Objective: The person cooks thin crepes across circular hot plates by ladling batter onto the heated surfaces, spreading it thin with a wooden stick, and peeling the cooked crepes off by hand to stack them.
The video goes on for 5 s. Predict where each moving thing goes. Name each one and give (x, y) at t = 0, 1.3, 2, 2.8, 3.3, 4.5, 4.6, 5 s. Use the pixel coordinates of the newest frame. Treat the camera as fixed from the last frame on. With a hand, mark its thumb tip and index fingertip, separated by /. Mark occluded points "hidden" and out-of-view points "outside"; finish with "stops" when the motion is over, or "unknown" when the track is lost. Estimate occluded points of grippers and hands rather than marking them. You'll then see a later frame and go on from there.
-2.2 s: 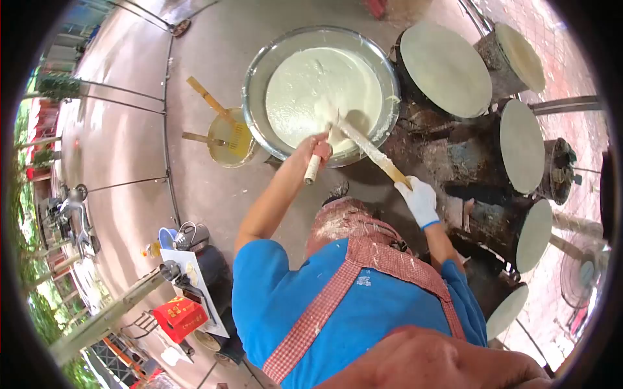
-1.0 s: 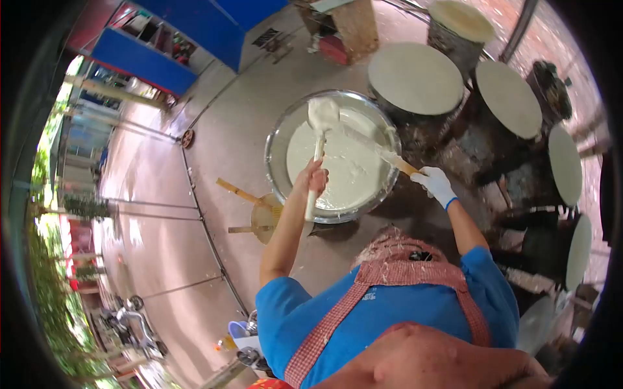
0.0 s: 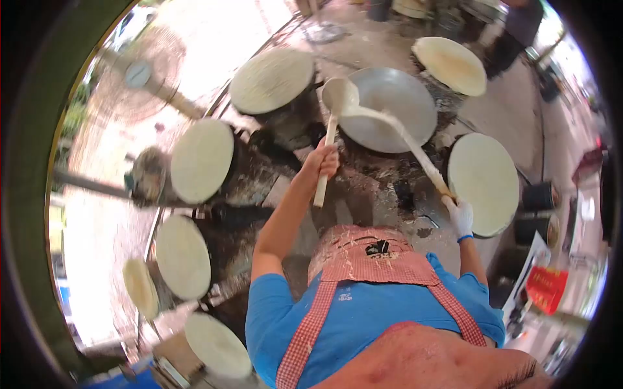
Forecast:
metal ladle with a pale handle: (331, 131) (307, 133) (300, 150) (293, 175) (289, 187) (262, 204) stops
flat wooden spreading stick: (414, 148) (390, 105) (390, 103) (380, 108) (382, 116) (359, 145) (366, 157) (375, 159)
left hand: (333, 147)/(333, 141) (306, 148)/(306, 132) (301, 168)/(297, 153) (300, 187)/(296, 183) (297, 200)/(292, 199) (262, 212)/(262, 208) (257, 214)/(260, 206) (252, 224)/(259, 221)
right hand: (443, 201)/(447, 201) (393, 137)/(395, 136) (409, 124)/(407, 125) (418, 125)/(413, 126) (422, 123)/(417, 124) (373, 192)/(377, 187) (373, 194)/(378, 190) (378, 191)/(383, 189)

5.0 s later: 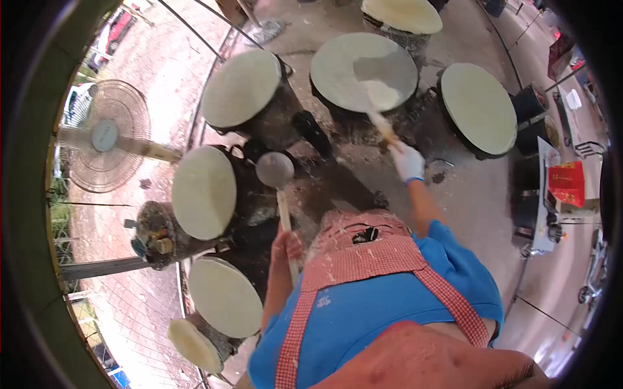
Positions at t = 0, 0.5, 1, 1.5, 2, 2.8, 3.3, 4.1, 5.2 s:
metal ladle with a pale handle: (283, 209) (294, 200) (313, 185) (315, 190) (300, 192) (330, 102) (320, 141) (321, 282) (347, 304)
flat wooden spreading stick: (378, 119) (407, 94) (396, 92) (394, 83) (381, 93) (421, 101) (364, 113) (254, 201) (280, 328)
left hand: (285, 231)/(292, 224) (295, 219)/(294, 231) (311, 199)/(308, 210) (317, 202)/(316, 211) (300, 203)/(304, 195) (340, 102)/(334, 104) (318, 144)/(324, 143) (321, 278)/(326, 279) (356, 303)/(349, 301)
right hand: (394, 147)/(396, 145) (416, 125)/(418, 123) (413, 119)/(415, 117) (409, 87)/(407, 89) (403, 120)/(401, 118) (428, 127)/(431, 124) (398, 146)/(399, 131) (286, 185)/(285, 180) (258, 294)/(249, 298)

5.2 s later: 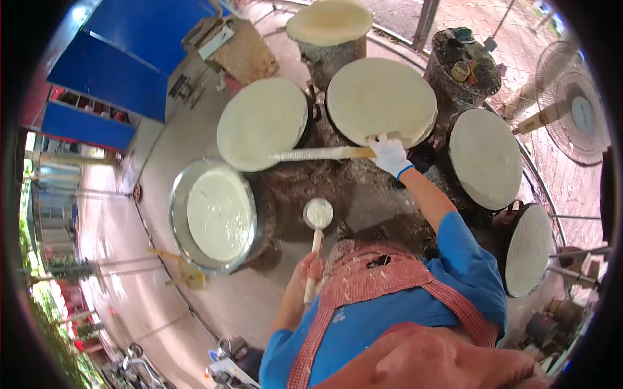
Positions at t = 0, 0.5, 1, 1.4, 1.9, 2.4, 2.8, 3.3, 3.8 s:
metal ladle with a pale handle: (316, 243) (288, 223) (297, 202) (299, 208) (293, 203) (228, 231) (242, 250) (112, 265) (162, 256)
flat wooden spreading stick: (323, 154) (379, 24) (373, 12) (369, 5) outside (230, 121) (231, 211) (139, 193) (211, 219)
thin round crepe: (382, 102) (393, 64) outside outside (330, 23) stops
left hand: (312, 252)/(318, 247) (285, 234)/(291, 229) (297, 215)/(302, 207) (300, 220)/(305, 213) (289, 219)/(298, 211) (236, 240)/(233, 233) (240, 245)/(241, 248) (110, 260)/(111, 262) (160, 255)/(160, 268)
right hand: (374, 156)/(376, 144) (416, 46)/(421, 42) outside outside (369, 21)/(375, 25) (261, 106)/(265, 102) (248, 202)/(253, 191) (178, 190)/(174, 177) (251, 221)/(257, 212)

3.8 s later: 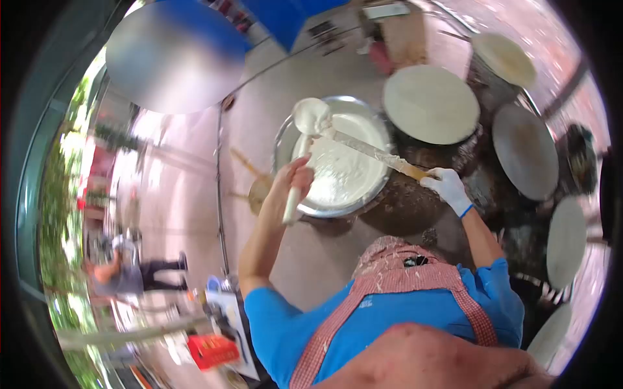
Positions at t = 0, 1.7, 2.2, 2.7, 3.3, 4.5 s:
metal ladle with a pale handle: (304, 156) (485, 137) (466, 144) (469, 152) (442, 188) (405, 202)
flat wooden spreading stick: (375, 154) (551, 155) (540, 152) (541, 153) (535, 138) (544, 216)
left hand: (300, 154)/(292, 167) (481, 152)/(481, 133) (459, 159)/(462, 140) (468, 172)/(464, 150) (444, 210)/(436, 193) (407, 217)/(403, 204)
right hand: (422, 178)/(425, 174) (548, 185)/(547, 187) (535, 184)/(534, 181) (551, 186)/(548, 183) (553, 172)/(549, 173) (552, 256)/(550, 250)

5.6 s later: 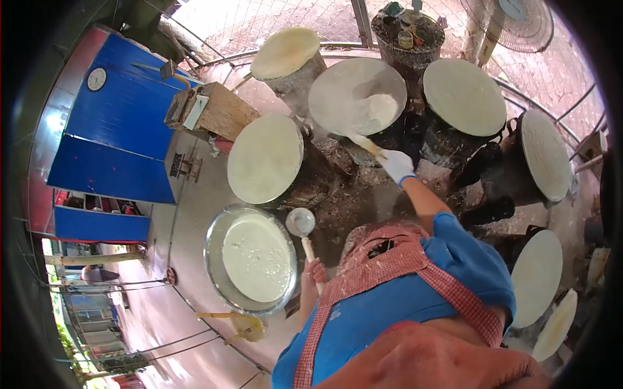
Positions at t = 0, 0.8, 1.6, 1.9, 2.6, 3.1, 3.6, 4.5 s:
metal ladle with a pale handle: (309, 251) (325, 223) (311, 225) (310, 219) (354, 128) (362, 162) (460, 210) (476, 168)
flat wooden spreading stick: (360, 141) (390, 131) (377, 114) (400, 86) (389, 128) (409, 152) (540, 262) (513, 129)
left hand: (315, 262)/(312, 265) (332, 232)/(328, 241) (315, 235)/(315, 237) (311, 224)/(308, 235) (353, 122)/(350, 127) (359, 163)/(369, 161) (454, 208)/(464, 214) (474, 170)/(471, 171)
right hand: (385, 154)/(388, 150) (410, 139)/(412, 137) (396, 137)/(397, 133) (411, 103)/(413, 105) (411, 149)/(413, 147) (430, 190)/(437, 177) (534, 265)/(532, 268) (531, 163)/(535, 162)

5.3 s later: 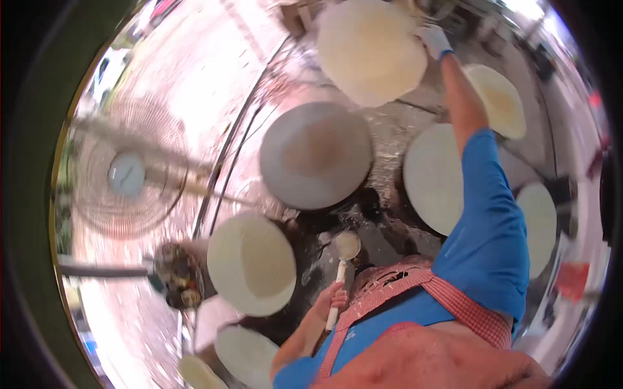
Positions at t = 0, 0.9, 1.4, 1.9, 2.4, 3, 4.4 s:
metal ladle with a pale handle: (341, 274) (412, 272) (371, 332) outside outside hidden (307, 199)
flat wooden spreading stick: hidden (531, 115) (387, 163) outside outside outside (403, 151)
thin round crepe: (372, 51) (492, 101) stops
left hand: (341, 280)/(339, 287) (406, 281)/(416, 273) (375, 333)/(380, 331) outside outside unknown
right hand: (432, 37)/(429, 38) (526, 135)/(526, 142) (418, 177)/(418, 178) (345, 388)/(337, 384) outside outside (446, 186)/(445, 179)

